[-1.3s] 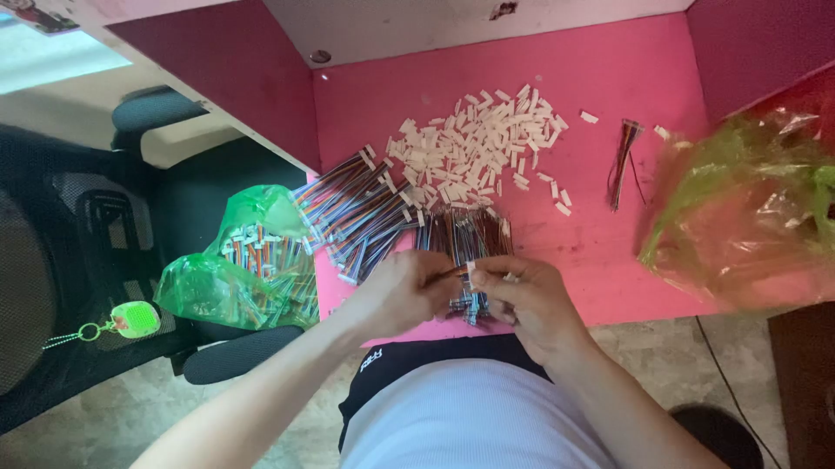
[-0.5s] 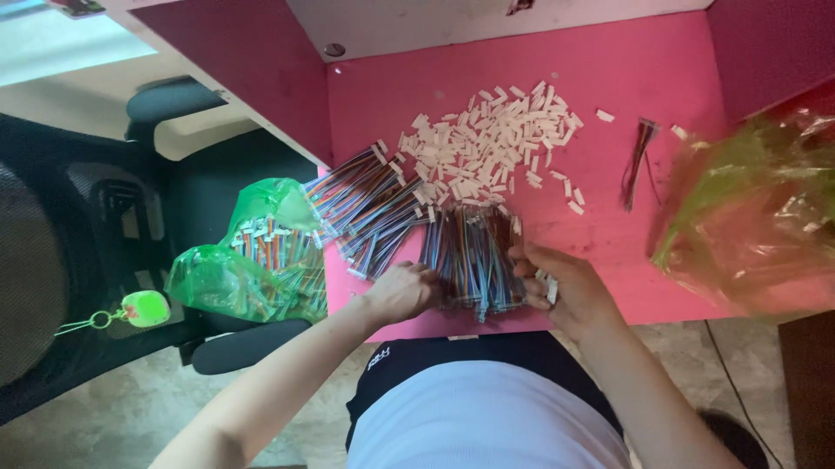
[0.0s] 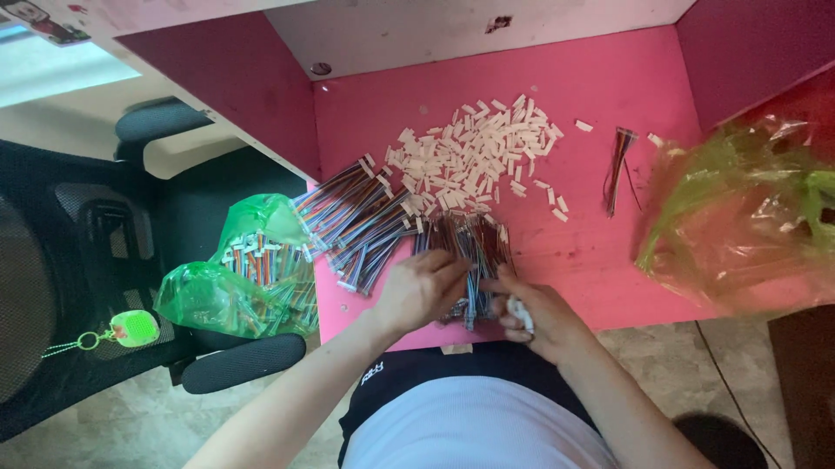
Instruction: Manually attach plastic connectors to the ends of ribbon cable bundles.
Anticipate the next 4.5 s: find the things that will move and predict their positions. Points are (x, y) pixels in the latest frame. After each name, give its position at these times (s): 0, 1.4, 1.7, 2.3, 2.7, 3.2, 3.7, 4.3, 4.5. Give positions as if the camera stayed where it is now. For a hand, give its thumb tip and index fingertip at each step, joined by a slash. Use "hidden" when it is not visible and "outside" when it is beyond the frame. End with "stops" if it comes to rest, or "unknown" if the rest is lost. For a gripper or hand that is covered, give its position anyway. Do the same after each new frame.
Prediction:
multicolored ribbon cable: (470, 274) (441, 322) (441, 313) (431, 311) (427, 329) (417, 321) (416, 316) stops
white plastic connector: hidden hidden hidden (521, 264) (504, 298) stops
handful of white plastic connectors: (521, 314) hidden (539, 289) (536, 297) (539, 308) (543, 322) (546, 319) stops
left hand: (462, 280)/(470, 265) (490, 278)/(492, 284) (482, 269)/(490, 273) (471, 284)/(480, 289) (479, 307)/(491, 314) (472, 313)/(474, 322) (474, 308)/(475, 318) stops
right hand: (505, 271)/(483, 289) (499, 249)/(482, 255) (526, 235)/(486, 251) (527, 273)/(501, 258) (510, 302)/(490, 288) (520, 297)/(498, 291) (523, 295)/(502, 286) stops

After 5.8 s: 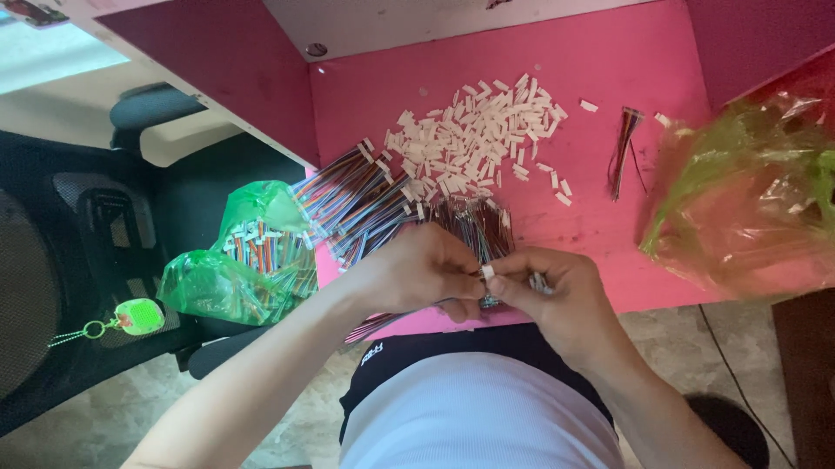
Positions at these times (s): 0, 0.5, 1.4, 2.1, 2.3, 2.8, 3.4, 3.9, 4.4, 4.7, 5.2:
multicolored ribbon cable: (412, 305) (421, 289) (368, 225) hidden hidden hidden hidden hidden hidden hidden hidden
multicolored ribbon cable: hidden hidden hidden (465, 250) (463, 250) (456, 219) (441, 266) (443, 310) (443, 305) (427, 293) (434, 305)
white plastic connector: (488, 272) (482, 275) (412, 201) hidden hidden hidden hidden hidden hidden hidden hidden
handful of white plastic connectors: (538, 281) (528, 281) (548, 292) (507, 306) (504, 310) hidden hidden hidden hidden (512, 276) hidden
left hand: (481, 290)/(475, 303) (471, 287)/(458, 305) (403, 214)/(402, 215) (456, 272)/(447, 270) (457, 293)/(457, 273) (458, 282)/(472, 300) (423, 186)/(445, 186) (487, 265)/(485, 278) (479, 258)/(492, 272) (461, 241)/(474, 252) (465, 272)/(481, 278)
right hand: (496, 283)/(489, 274) (487, 286)/(480, 278) (526, 246)/(514, 242) (484, 261)/(466, 282) (476, 284)/(461, 293) (475, 285)/(466, 291) (464, 334)/(473, 349) (513, 227)/(485, 261) (499, 230)/(482, 238) (523, 251)/(491, 223) (494, 258)/(473, 248)

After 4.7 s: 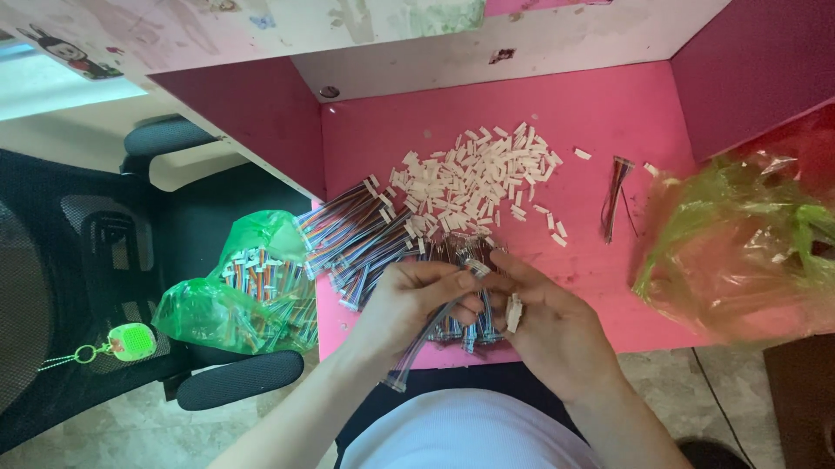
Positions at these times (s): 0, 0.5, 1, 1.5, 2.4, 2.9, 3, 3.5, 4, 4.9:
multicolored ribbon cable: (432, 327) (439, 339) (395, 319) (381, 343) (396, 334) (392, 335) (392, 334) (392, 332) (394, 327) (406, 320)
handful of white plastic connectors: (514, 311) hidden hidden hidden hidden (521, 295) (522, 296) (524, 296) (524, 298) (514, 308)
left hand: (466, 277)/(477, 288) (469, 307)/(485, 313) (423, 277)/(435, 288) (413, 301)/(424, 309) (453, 323)/(451, 335) (457, 320)/(450, 335) (454, 322)/(447, 336) (458, 321)/(452, 333) (459, 318)/(451, 332) (452, 320)/(444, 336)
right hand: (525, 288)/(493, 260) (496, 294)/(476, 283) (431, 300)/(426, 285) (429, 306)/(439, 300) (487, 304)/(471, 299) (488, 303)/(470, 297) (489, 300)/(472, 297) (489, 300)/(471, 295) (485, 307)/(472, 293) (473, 315)/(468, 308)

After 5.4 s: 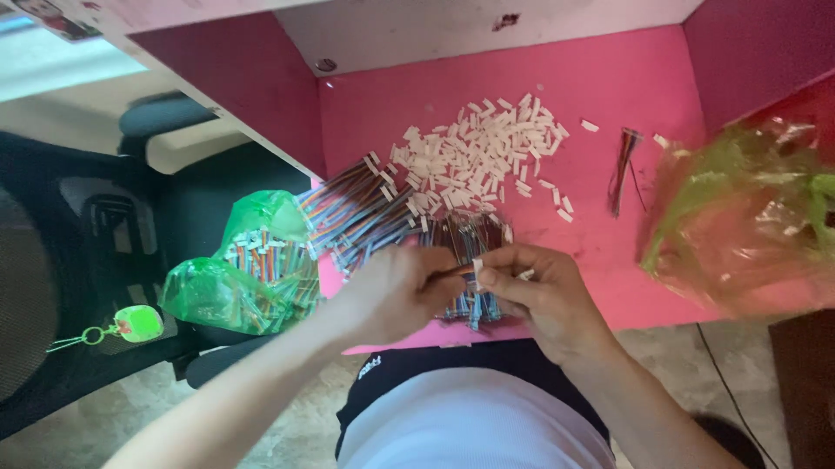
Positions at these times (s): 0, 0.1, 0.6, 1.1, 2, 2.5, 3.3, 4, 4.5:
multicolored ribbon cable: (437, 276) (440, 273) (370, 238) hidden hidden hidden hidden hidden hidden
multicolored ribbon cable: hidden hidden hidden hidden (483, 243) (449, 244) (456, 308) (450, 315) (449, 314)
handful of white plastic connectors: (524, 275) (525, 273) (543, 274) (531, 285) hidden hidden hidden hidden (552, 292)
left hand: (459, 290)/(444, 290) (464, 288)/(447, 290) (418, 245)/(415, 216) (441, 302)/(438, 292) (470, 293)/(486, 279) (446, 226)/(465, 223) (500, 266)/(504, 274) (497, 271)/(502, 275) (491, 268)/(498, 277)
right hand: (487, 276)/(481, 269) (484, 272)/(478, 266) (537, 245)/(524, 245) (520, 260)/(507, 262) (482, 299)/(480, 314) (473, 316)/(466, 323) (538, 240)/(532, 286) (531, 231)/(537, 292) (537, 231)/(509, 277)

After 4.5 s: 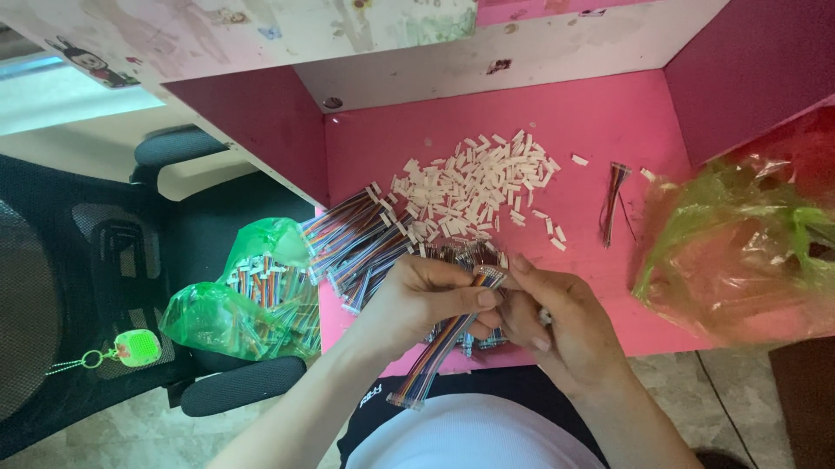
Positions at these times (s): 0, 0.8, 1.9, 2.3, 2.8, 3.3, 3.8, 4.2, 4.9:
multicolored ribbon cable: (446, 339) (440, 345) (427, 354) (421, 354) (416, 346) (416, 343) (412, 341) (417, 341) (449, 307)
white plastic connector: hidden hidden (495, 316) (495, 323) (499, 325) (497, 324) (494, 317) (489, 311) (488, 296)
left hand: (486, 294)/(493, 302) (491, 304)/(495, 311) (477, 325)/(488, 340) (477, 345)/(479, 356) (476, 338)/(476, 353) (476, 333)/(480, 346) (481, 333)/(474, 345) (478, 329)/(478, 343) (475, 316)/(462, 328)
right hand: (529, 258)/(504, 302) (506, 278)/(482, 284) (516, 309)/(490, 310) (511, 323)/(492, 314) (518, 323)/(493, 312) (515, 322)/(494, 312) (510, 315)/(494, 308) (496, 320)/(488, 317) (496, 305)/(492, 300)

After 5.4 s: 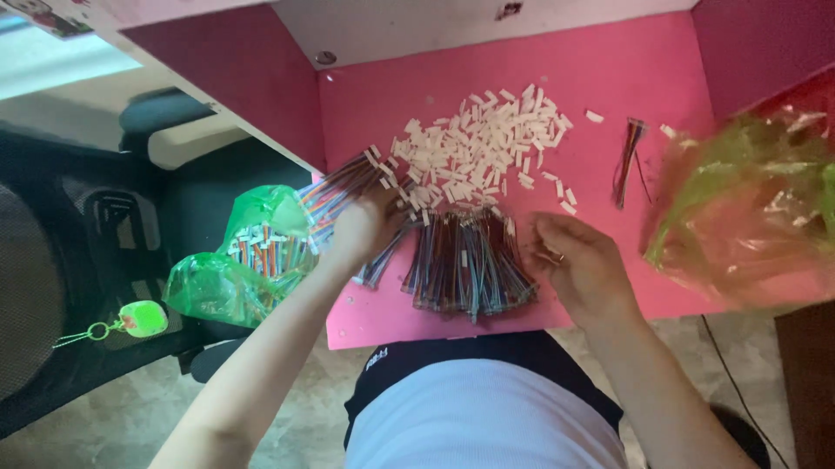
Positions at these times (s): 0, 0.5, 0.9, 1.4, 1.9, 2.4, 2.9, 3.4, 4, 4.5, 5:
multicolored ribbon cable: hidden hidden (467, 246) (443, 244) (450, 320) (445, 317) (437, 307) (443, 340) (413, 316) stops
white plastic connector: hidden hidden hidden hidden hidden hidden (505, 260) (510, 317) (497, 302) (496, 292) (486, 283)
left hand: (404, 221)/(398, 204) (461, 310)/(455, 304) (459, 280)/(457, 273) (442, 233)/(456, 226) (495, 279)/(495, 285) (491, 274)/(494, 282) (473, 262)/(488, 270) (494, 320)/(499, 330) (473, 306)/(474, 319) (478, 305)/(476, 317) (478, 301)/(476, 311)
right hand: (548, 226)/(533, 223) (528, 260)/(515, 259) (500, 280)/(506, 298) (478, 305)/(475, 322) (511, 244)/(506, 279) (507, 249)/(498, 269) (520, 265)/(507, 206) (509, 304)/(491, 304) (513, 297)/(488, 291) (511, 292)/(494, 285) (493, 294)/(483, 287)

